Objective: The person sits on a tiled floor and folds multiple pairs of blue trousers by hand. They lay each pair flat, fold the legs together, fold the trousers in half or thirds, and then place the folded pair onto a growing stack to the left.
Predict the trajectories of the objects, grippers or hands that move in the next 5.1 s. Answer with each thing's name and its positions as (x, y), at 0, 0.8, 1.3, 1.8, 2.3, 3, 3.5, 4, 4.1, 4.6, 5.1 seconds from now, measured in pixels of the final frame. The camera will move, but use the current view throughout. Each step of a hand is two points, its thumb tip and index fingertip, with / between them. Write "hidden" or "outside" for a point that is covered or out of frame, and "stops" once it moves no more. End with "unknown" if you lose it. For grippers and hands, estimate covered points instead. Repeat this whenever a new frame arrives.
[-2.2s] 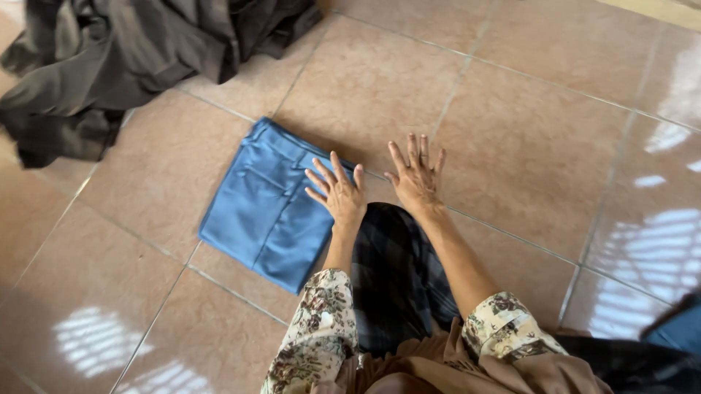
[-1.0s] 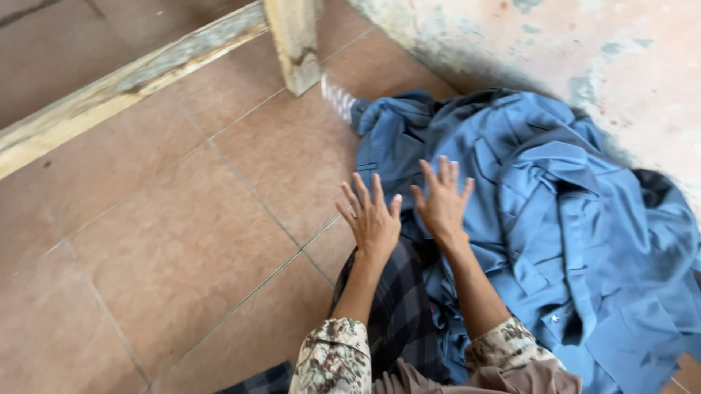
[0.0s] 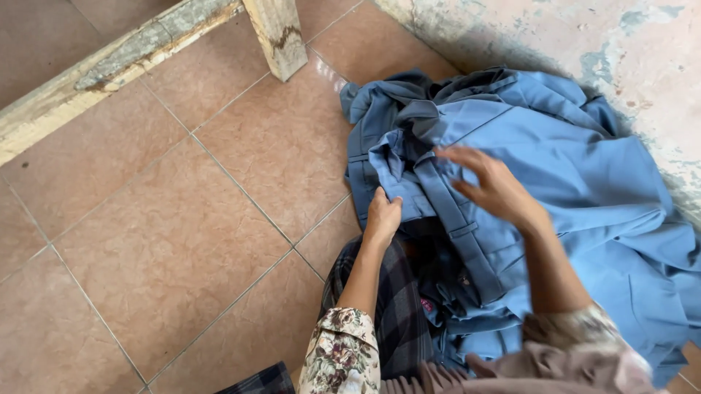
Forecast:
blue trousers: (537, 202) (509, 178) (510, 161) (509, 176) (502, 185) (435, 213) (290, 252) (237, 279) (233, 284) (213, 290) (175, 315)
left hand: (399, 199)/(379, 185) (401, 188)/(402, 187) (352, 176)/(352, 180) (361, 174)/(353, 182) (334, 193)/(325, 193) (258, 211)/(270, 221) (125, 323)/(142, 328) (85, 387)/outside (125, 357)/(123, 371) (143, 343)/(170, 349) outside
right hand: (453, 186)/(437, 153) (561, 110)/(556, 106) (403, 113)/(396, 105) (382, 182)/(382, 160) (361, 202)/(355, 184) (301, 238)/(288, 224) (274, 318)/(247, 305) (266, 321)/(258, 315) (262, 318)/(255, 313) (269, 314)/(253, 312) (275, 300)/(265, 295)

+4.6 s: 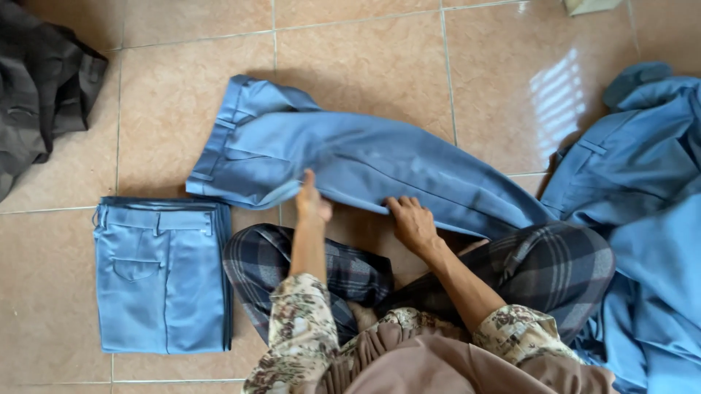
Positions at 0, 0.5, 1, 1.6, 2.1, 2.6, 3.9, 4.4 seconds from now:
blue trousers: (383, 164) (333, 160) (330, 155) (322, 142) (325, 163) (320, 163) stops
left hand: (308, 164)/(309, 182) (218, 175)/(219, 188) (198, 138)/(218, 142) (174, 169)/(175, 183) (288, 193)/(282, 199) (328, 210)/(335, 201) (321, 217)/(323, 213) (327, 214)/(328, 210)
right hand: (399, 217)/(389, 206) (406, 210)/(400, 200) (447, 179)/(445, 176) (485, 182)/(466, 178) (481, 175)/(487, 168) (473, 192)/(488, 190) (466, 159)/(473, 148) (458, 169)/(481, 160)

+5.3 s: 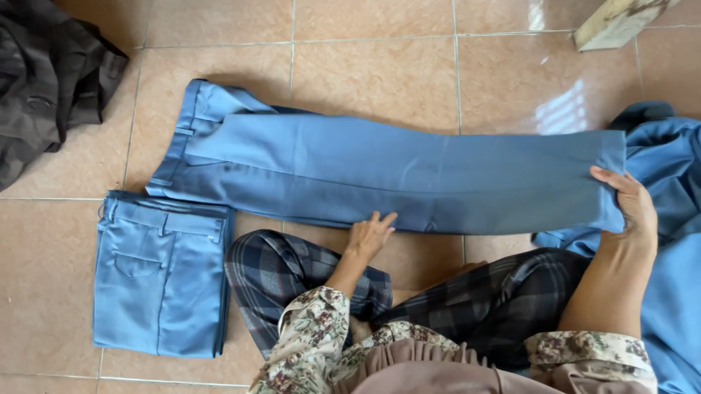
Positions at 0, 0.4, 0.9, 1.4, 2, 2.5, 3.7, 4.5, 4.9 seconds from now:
blue trousers: (383, 175) (408, 176) (418, 178) (347, 170) (343, 172) (369, 178) stops
left hand: (392, 230)/(395, 214) (417, 231)/(417, 233) (448, 264)/(457, 236) (359, 188)/(372, 190) (357, 193)/(346, 175) (381, 211)/(381, 191) (301, 94)/(288, 91) (233, 187)/(222, 185) (336, 189)/(320, 182)
right hand: (592, 167)/(597, 166) (619, 168)/(617, 164) (628, 168)/(618, 156) (417, 185)/(421, 153) (472, 191)/(479, 174) (505, 202)/(519, 175) (391, 195)/(400, 175) (394, 189)/(404, 170) (393, 190)/(405, 170)

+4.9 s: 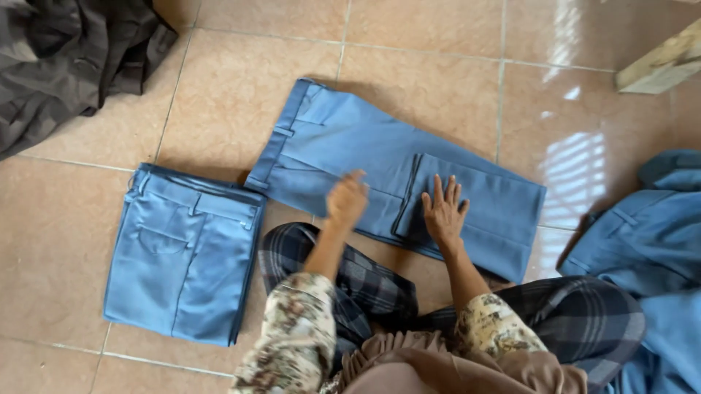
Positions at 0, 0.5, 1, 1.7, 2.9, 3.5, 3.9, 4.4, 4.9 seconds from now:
blue trousers: (394, 181) (391, 178) (387, 177) (475, 194) (415, 190) (428, 193) (411, 191) (353, 180) (399, 163)
left hand: (364, 185)/(349, 176) (393, 211)/(397, 193) (390, 217)/(390, 197) (463, 253)/(478, 220) (351, 202)/(334, 183) (385, 213)/(362, 214) (370, 196)/(357, 198) (376, 158)/(337, 159) (410, 224)/(409, 248)
right hand: (421, 195)/(435, 176) (479, 204)/(492, 189) (500, 218)/(514, 218) (619, 197)/(626, 188) (441, 229)/(440, 205) (420, 213)/(423, 192) (415, 242)/(433, 197) (403, 241)/(404, 235) (424, 224)/(426, 210)

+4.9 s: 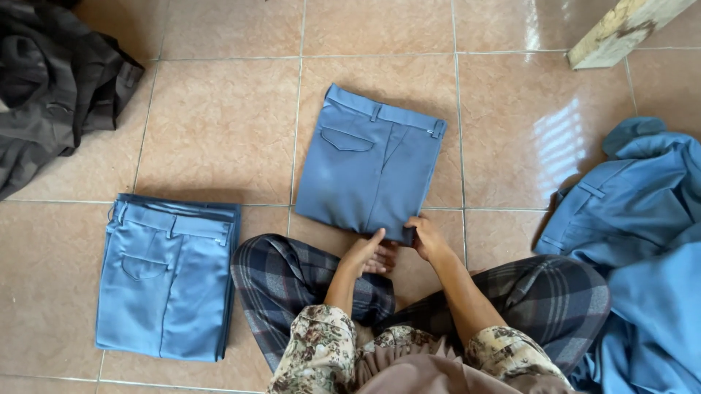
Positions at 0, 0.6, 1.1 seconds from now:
blue trousers: (370, 166) (381, 209) (374, 215)
left hand: (385, 224)/(389, 247) (382, 250)/(371, 246) (321, 246)/(322, 244)
right hand: (401, 223)/(404, 209) (423, 190)/(428, 195) (429, 162)/(428, 149)

